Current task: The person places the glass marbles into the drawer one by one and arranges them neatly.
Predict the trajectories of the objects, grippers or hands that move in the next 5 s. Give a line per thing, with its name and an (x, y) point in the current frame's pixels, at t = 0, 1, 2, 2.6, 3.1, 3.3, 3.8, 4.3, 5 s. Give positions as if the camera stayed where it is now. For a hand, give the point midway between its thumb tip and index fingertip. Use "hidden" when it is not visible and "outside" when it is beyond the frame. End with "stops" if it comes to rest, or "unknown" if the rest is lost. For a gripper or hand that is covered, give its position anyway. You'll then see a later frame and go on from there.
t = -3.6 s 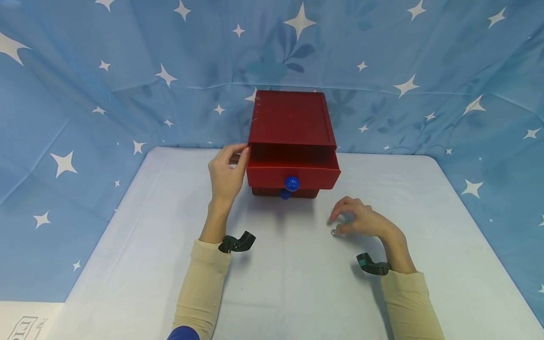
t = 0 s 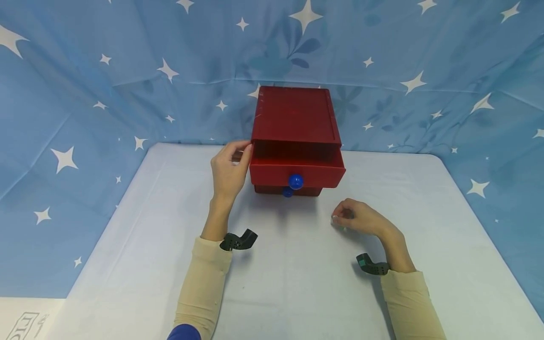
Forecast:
clear whitish glass marble: (334, 219) (342, 208) (353, 191) (357, 187) (356, 185) (357, 184) (353, 173) (346, 165) hidden
right hand: (340, 221) (347, 211) (357, 192) (360, 189) (361, 187) (361, 186) (357, 175) (350, 165) (345, 159)

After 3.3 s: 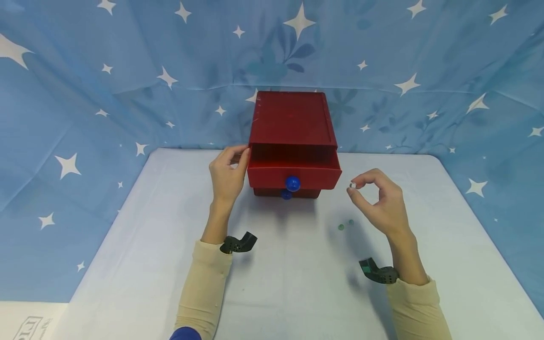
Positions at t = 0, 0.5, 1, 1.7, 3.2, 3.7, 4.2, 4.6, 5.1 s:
clear whitish glass marble: (353, 185) (348, 174) (341, 166) hidden hidden hidden hidden hidden hidden
right hand: (357, 187) (352, 176) (346, 167) (340, 160) (356, 175) (358, 185) (355, 197) (352, 203) (350, 208)

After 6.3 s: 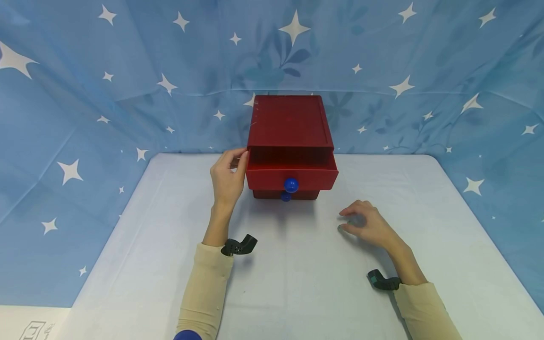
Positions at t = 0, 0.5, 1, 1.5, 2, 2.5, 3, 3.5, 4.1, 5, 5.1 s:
green glass marble: (340, 228) (340, 228) (340, 227) (339, 227) (339, 227) (340, 226) (341, 226) (341, 225) (344, 219) (347, 212) (347, 212)
right hand: (346, 222) (346, 227) (346, 229) (347, 230) (346, 230) (347, 229) (347, 229) (347, 227) (350, 222) (353, 213) (353, 213)

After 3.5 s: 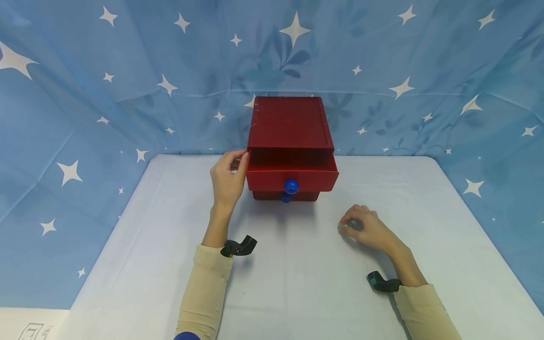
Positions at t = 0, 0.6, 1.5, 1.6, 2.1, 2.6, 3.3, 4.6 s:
green glass marble: (341, 226) (344, 220) (347, 213) (347, 213) (346, 210) (346, 199) (345, 181) hidden
right hand: (347, 228) (350, 223) (353, 214) (353, 214) (352, 212) (353, 202) (351, 184) (340, 161)

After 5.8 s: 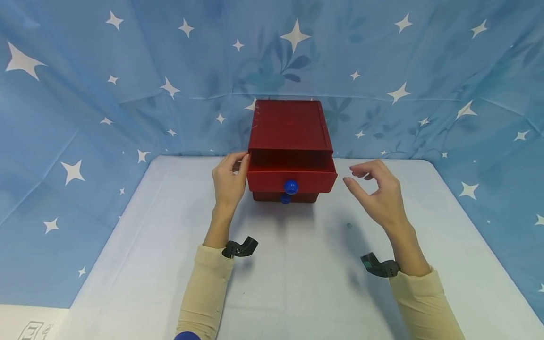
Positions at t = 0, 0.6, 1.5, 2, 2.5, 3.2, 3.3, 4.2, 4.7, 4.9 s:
right hand: (353, 176) (354, 187) (354, 200) (354, 205) (354, 212) (355, 223) stops

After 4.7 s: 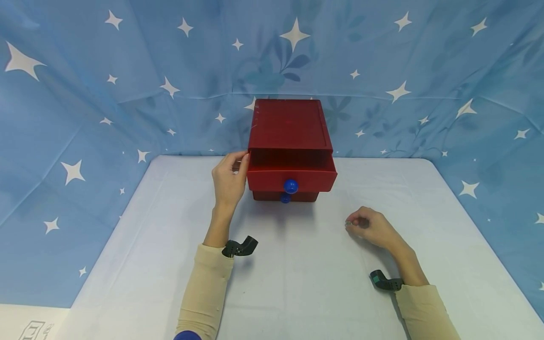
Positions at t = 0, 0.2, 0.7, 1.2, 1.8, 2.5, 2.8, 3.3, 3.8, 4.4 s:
pale blue-green glass marble: (348, 223) (348, 222) (347, 219) (346, 217) (346, 217) (347, 216) (348, 214) (349, 206) (348, 194) (342, 179)
right hand: (354, 226) (354, 225) (352, 223) (351, 221) (350, 221) (352, 219) (352, 217) (354, 209) (353, 196) (347, 181)

